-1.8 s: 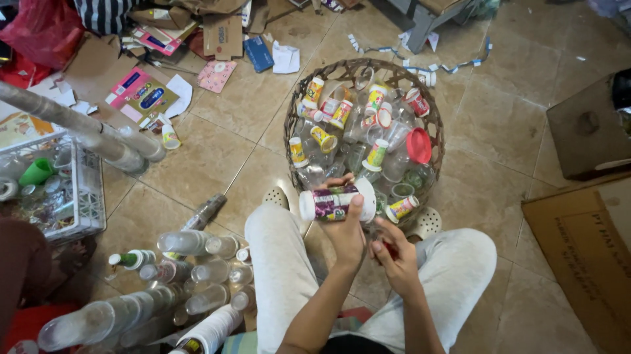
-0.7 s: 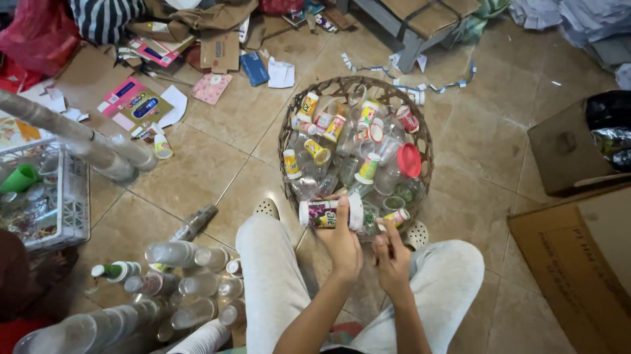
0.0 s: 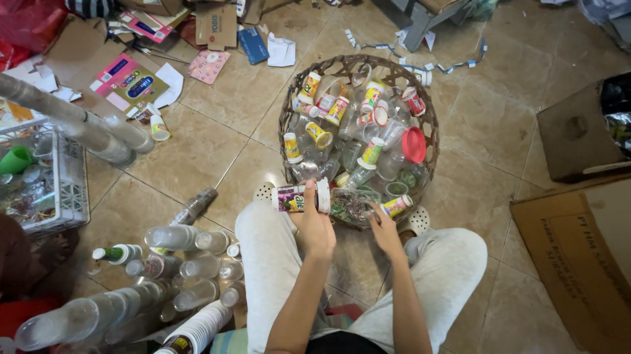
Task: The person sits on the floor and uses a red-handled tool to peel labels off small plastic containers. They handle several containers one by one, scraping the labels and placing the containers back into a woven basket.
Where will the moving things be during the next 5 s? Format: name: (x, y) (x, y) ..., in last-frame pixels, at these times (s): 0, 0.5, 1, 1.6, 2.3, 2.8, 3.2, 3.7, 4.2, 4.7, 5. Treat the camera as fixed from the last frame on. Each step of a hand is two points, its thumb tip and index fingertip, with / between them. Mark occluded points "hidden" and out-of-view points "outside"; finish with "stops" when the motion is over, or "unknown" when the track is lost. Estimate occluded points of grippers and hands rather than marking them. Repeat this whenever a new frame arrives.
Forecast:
purple and white plastic cup: (302, 198) (301, 198) (306, 195) (304, 194) (285, 202) (266, 197) (261, 180) (243, 192) (266, 221) (267, 224) (270, 228)
red-handled cutter: hidden hidden hidden hidden (346, 215) (376, 257) (375, 284) (397, 259) (366, 224) stops
woven basket of plastic cups: (359, 141) (359, 141) (359, 141) (359, 141) (359, 141) (348, 144) (346, 182) (341, 166) stops
left hand: (309, 179)/(303, 182) (309, 181)/(304, 182) (312, 182)/(306, 179) (314, 183)/(309, 178) (294, 191)/(290, 185) (276, 186)/(275, 180) (269, 169)/(269, 165) (237, 179)/(242, 179) (261, 209)/(263, 209) (262, 211)/(266, 211) (266, 215)/(270, 215)
right hand: (369, 216)/(366, 202) (366, 215)/(364, 208) (370, 217)/(373, 207) (355, 231)/(353, 221) (339, 221)/(346, 202) (349, 240)/(348, 228) (331, 279)/(336, 271) (364, 239)/(366, 230) (364, 228)/(368, 228) stops

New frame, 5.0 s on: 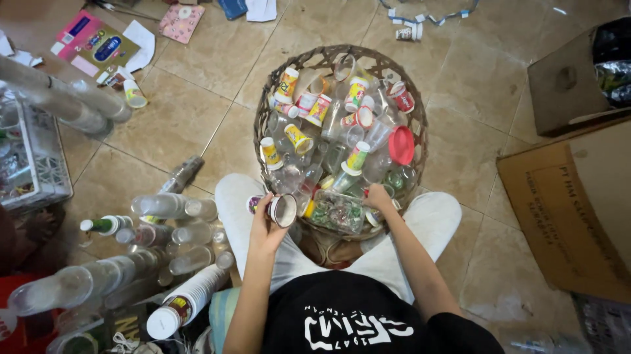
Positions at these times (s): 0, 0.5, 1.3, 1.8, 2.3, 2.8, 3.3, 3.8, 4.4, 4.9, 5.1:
purple and white plastic cup: (275, 208) (278, 207) (285, 207) (286, 207) (286, 208) (330, 225) (333, 226) (324, 225) (323, 224) (312, 212) (322, 200)
red-handled cutter: (367, 194) (367, 191) (370, 218) (372, 237) (360, 230) (350, 219) (354, 218) (365, 208) (375, 230) (373, 214) (371, 203)
clear plastic tub of label scraps: (338, 211) (338, 211) (338, 211) (339, 210) (338, 210) (341, 208) (345, 208) (343, 209) (345, 207) (347, 206) (343, 225)
left hand: (270, 196)/(273, 196) (272, 194)/(275, 195) (280, 195)/(283, 195) (282, 194)/(285, 194) (280, 189)/(285, 190) (346, 216)/(331, 220) (346, 212)/(344, 222) (339, 212)/(337, 221) (336, 214)/(334, 222) (317, 198)/(322, 200) (318, 179)/(328, 184)
right hand: (364, 198)/(368, 198) (365, 197)/(369, 199) (366, 204)/(368, 195) (335, 230)/(346, 227) (342, 225)/(346, 222) (343, 224)/(350, 219) (346, 224)/(354, 217) (355, 202)/(365, 203) (350, 232)/(354, 227) (363, 215)/(366, 211) (360, 204)/(362, 193)

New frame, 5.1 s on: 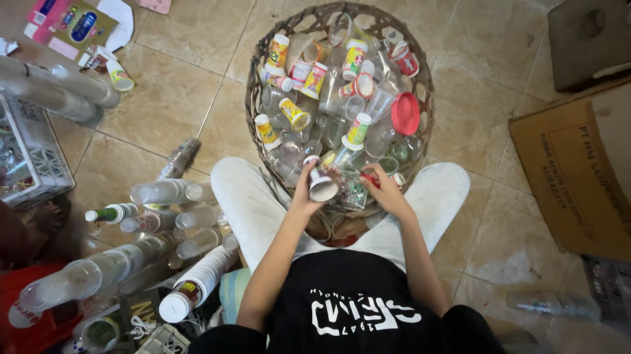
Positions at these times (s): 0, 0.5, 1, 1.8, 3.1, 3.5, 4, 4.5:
purple and white plastic cup: (319, 180) (351, 134) (362, 144) (356, 164) (329, 172) (313, 200) (317, 202) (333, 195)
red-handled cutter: (372, 180) (390, 182) (401, 201) (403, 213) (388, 203) (382, 225) (382, 231) (395, 213)
left hand: (314, 158)/(325, 163) (353, 120)/(364, 119) (389, 151)/(376, 153) (394, 160)/(376, 149) (365, 176)/(319, 142) (350, 193)/(291, 166) (356, 187)/(290, 168) (371, 180)/(315, 170)
right hand: (360, 182)/(362, 170) (376, 185)/(379, 161) (379, 194)/(382, 192) (383, 201)/(379, 204) (386, 203)/(383, 200) (372, 223)/(369, 219) (373, 230)/(370, 229) (385, 206)/(389, 216)

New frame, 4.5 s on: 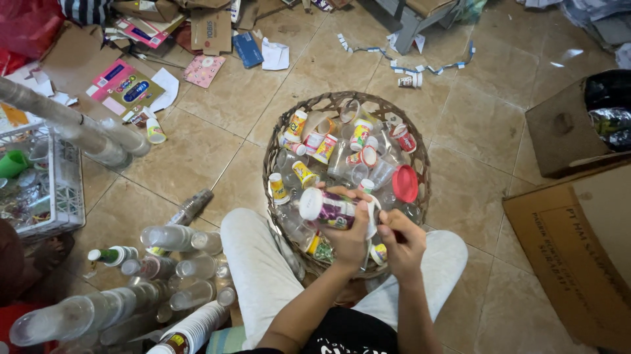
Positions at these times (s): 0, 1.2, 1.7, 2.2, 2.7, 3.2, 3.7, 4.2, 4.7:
purple and white plastic cup: (339, 210) (350, 213) (358, 217) (349, 218) (353, 219) (351, 213) (341, 206) (331, 210) (330, 213)
red-handled cutter: (389, 232) (398, 242) (401, 246) (388, 249) (386, 248) stops
left hand: (371, 200)/(327, 189) (387, 213)/(346, 186) (395, 216)/(370, 194) (374, 219)/(342, 190) (373, 217)/(361, 196) (373, 213)/(346, 189) (374, 213)/(339, 182) (354, 202)/(320, 184) (351, 205)/(314, 185)
right hand: (381, 224)/(384, 236) (396, 238)/(394, 237) (408, 240)/(403, 244) (386, 247)/(387, 252) (400, 230)/(394, 238) (395, 224)/(391, 233) (380, 246)/(379, 251) (369, 244)/(371, 253) (372, 239)/(376, 252)

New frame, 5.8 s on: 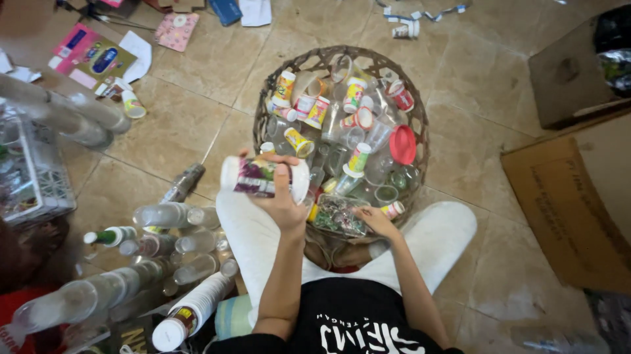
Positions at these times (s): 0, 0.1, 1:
purple and white plastic cup: (264, 178) (274, 175) (328, 148)
red-handled cutter: (365, 211) (365, 214) (386, 185)
left hand: (282, 163)/(245, 151) (296, 164)/(260, 146) (328, 142)/(343, 139)
right hand: (355, 213)/(354, 213) (353, 221)/(357, 216) (370, 181)/(373, 188)

